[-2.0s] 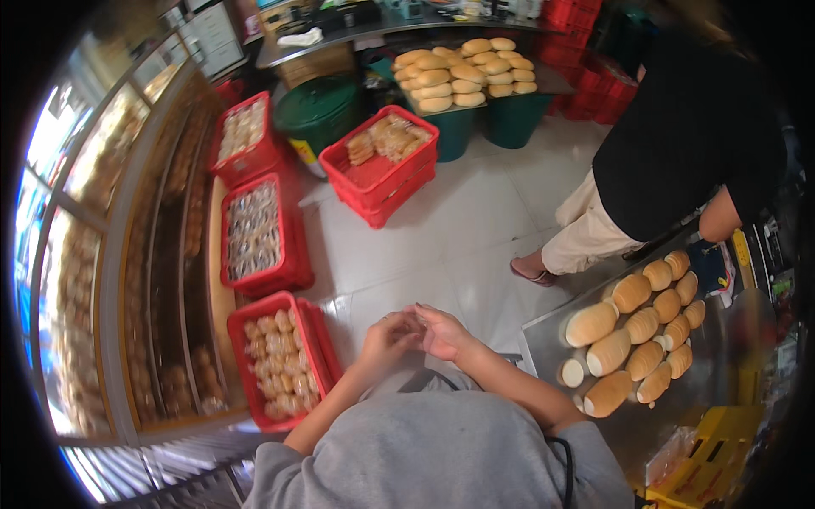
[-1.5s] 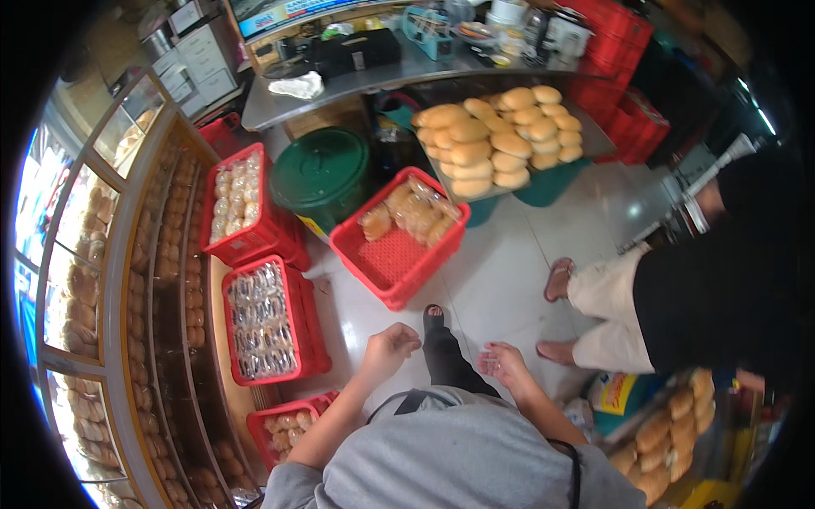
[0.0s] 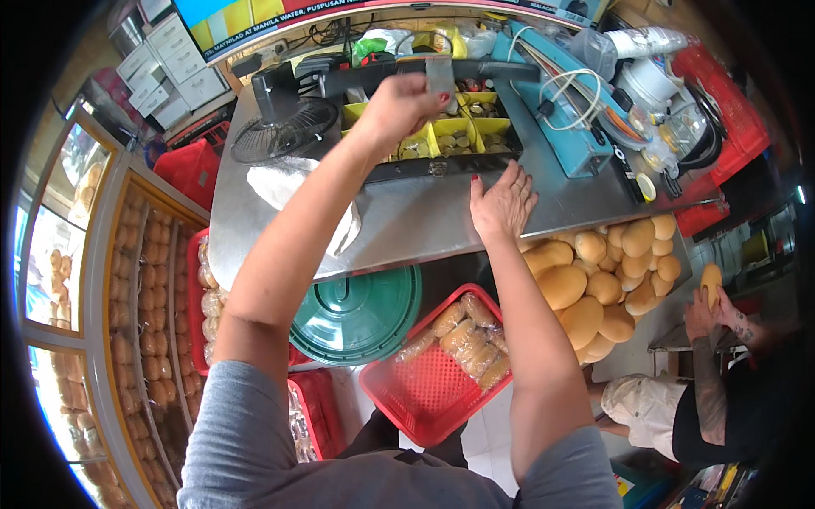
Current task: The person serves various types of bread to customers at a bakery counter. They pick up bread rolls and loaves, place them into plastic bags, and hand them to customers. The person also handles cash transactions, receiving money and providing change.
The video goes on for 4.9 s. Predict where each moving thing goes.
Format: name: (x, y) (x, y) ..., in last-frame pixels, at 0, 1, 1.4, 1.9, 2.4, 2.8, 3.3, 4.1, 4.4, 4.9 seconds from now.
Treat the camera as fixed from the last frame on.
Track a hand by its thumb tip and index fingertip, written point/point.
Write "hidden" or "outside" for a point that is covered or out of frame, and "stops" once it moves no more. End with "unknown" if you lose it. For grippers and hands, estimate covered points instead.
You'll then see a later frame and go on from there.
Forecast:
red crate stack with wrapped long rolls: (443, 363) (443, 363) (443, 363) (443, 363) (443, 363) (443, 363) (447, 365) (409, 406) (401, 414) (400, 415)
left hand: (452, 94)/(450, 99) (414, 95)/(424, 90) (439, 153)/(448, 130) (423, 431)/(429, 410) (434, 482)/(425, 468) (402, 482)/(396, 473) (415, 428)/(405, 409) (369, 460)/(358, 450) (341, 452)/(319, 442) (410, 498)/(402, 485)
right hand: (489, 176)/(518, 160) (501, 189)/(519, 171) (530, 181)/(550, 170) (540, 158)/(566, 158) (477, 382)/(467, 366) (507, 495)/(509, 482) outside/(504, 503) (516, 505)/(516, 499) (517, 483)/(521, 472) (500, 478)/(498, 464)

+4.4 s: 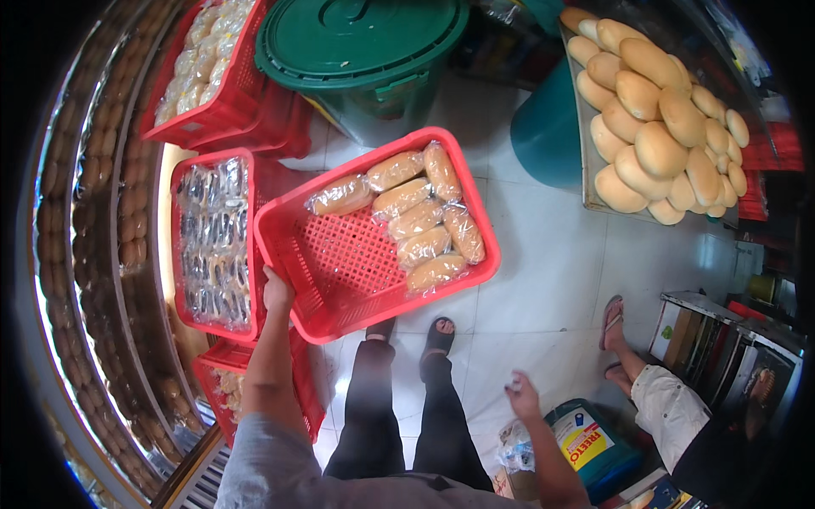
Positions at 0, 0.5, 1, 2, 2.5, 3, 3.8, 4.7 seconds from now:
red crate of small wrapped pastries: (234, 393) (234, 393) (234, 393) (234, 393) (234, 393) (234, 393) (234, 408) (124, 252)
left hand: (285, 282)/(261, 263) (358, 371)/(352, 351) (327, 341)/(323, 323) (316, 377)/(317, 366) (355, 356)/(348, 346) (304, 362)/(299, 363) (240, 379)/(244, 383) (135, 231)/(127, 228)
right hand: (506, 389)/(514, 373) (500, 365)/(502, 340) (447, 94)/(437, 18) unknown

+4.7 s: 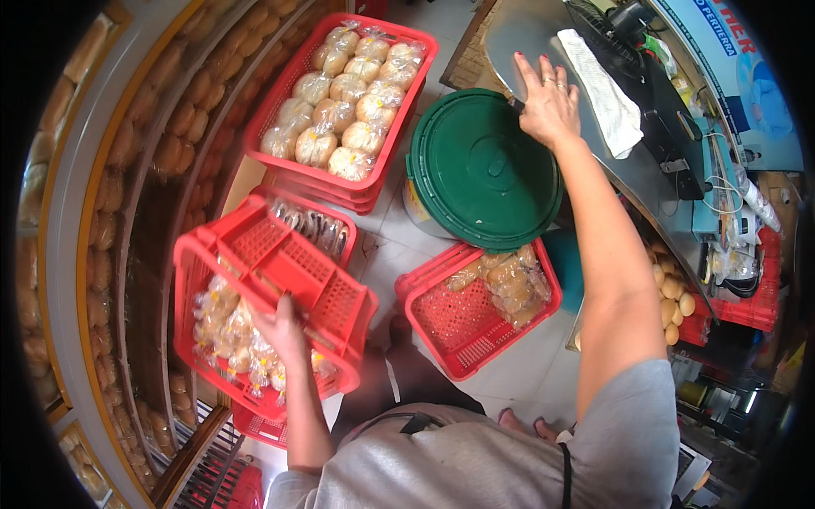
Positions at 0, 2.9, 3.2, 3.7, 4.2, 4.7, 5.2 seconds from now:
red crate stack with wrapped long rolls: (481, 303) (470, 297) (474, 325) (467, 334) (466, 336) (452, 344) (416, 392)
red crate of small wrapped pastries: (269, 312) (551, 194) stops
left hand: (285, 296)/(259, 278) (439, 338)/(428, 337) (444, 379)/(436, 373) (425, 375)/(424, 369) (423, 371)/(424, 365) (409, 391)/(405, 380) (392, 418)/(391, 412)
right hand: (532, 104)/(520, 55) (426, 299)/(419, 273) (437, 389)/(444, 366) (429, 402)/(436, 395) (430, 401)/(437, 397) (423, 402)/(426, 395) (418, 418)/(421, 418)

